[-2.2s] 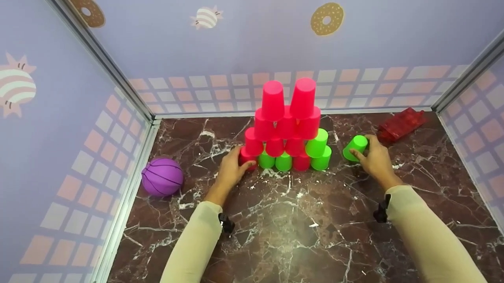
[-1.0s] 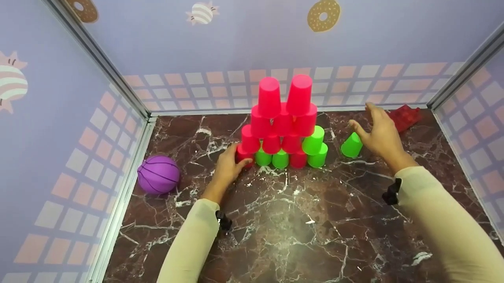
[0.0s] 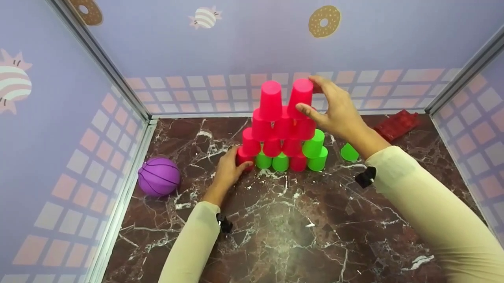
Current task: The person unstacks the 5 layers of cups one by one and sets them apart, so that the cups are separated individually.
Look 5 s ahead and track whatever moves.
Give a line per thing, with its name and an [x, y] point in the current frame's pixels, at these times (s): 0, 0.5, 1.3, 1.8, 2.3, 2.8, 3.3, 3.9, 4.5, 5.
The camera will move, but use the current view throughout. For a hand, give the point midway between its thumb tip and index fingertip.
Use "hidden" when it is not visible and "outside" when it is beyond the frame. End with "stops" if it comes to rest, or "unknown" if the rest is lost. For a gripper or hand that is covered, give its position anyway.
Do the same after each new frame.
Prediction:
pink plastic cup: [301, 97] [302, 97] [345, 95] [365, 117] [381, 131] [374, 146] stops
right hand: [299, 90] [301, 89] [344, 87] [364, 109] [380, 124] [375, 139] [373, 143] [372, 117] [313, 98] [278, 95]

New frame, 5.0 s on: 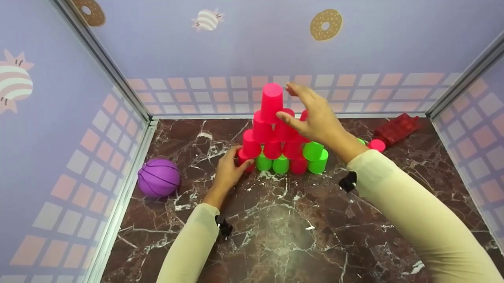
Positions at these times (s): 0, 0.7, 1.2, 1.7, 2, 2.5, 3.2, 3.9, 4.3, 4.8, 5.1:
pink plastic cup: [272, 103] [272, 101] [288, 96] [319, 92] [343, 94] [373, 113] [398, 132] [396, 148] [395, 153] stops
right hand: [279, 97] [269, 93] [286, 87] [317, 83] [342, 85] [372, 104] [399, 123] [396, 141] [393, 146] [394, 146] [396, 139]

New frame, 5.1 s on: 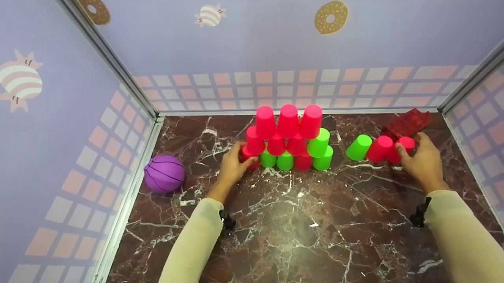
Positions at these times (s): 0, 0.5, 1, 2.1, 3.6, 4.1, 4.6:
pink plastic cup: [310, 122] [310, 122] [310, 122] [310, 121] [362, 136] [364, 152] [363, 163]
right hand: [405, 135] [389, 109] [339, 104] [308, 115] [362, 129] [363, 145] [362, 156]

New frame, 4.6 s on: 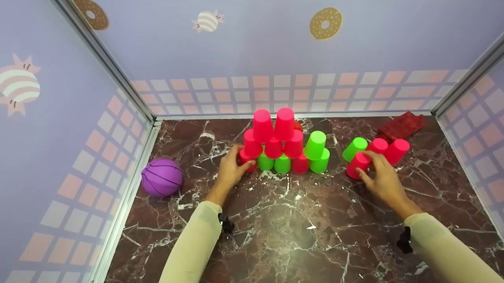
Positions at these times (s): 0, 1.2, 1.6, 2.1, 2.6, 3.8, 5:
pink plastic cup: [284, 124] [284, 124] [284, 124] [284, 124] [284, 124] [284, 124] [341, 124]
right hand: [358, 158] [360, 156] [356, 144] [332, 122] [294, 118] [280, 118] [339, 117]

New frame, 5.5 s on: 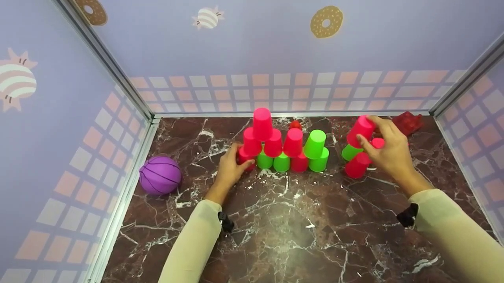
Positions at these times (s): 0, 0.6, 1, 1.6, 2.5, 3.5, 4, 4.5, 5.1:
pink plastic cup: [361, 131] [380, 145] [387, 153] [380, 166] stops
right hand: [359, 124] [381, 136] [387, 145] [381, 159] [381, 153] [302, 118] [269, 118] [258, 119] [257, 119]

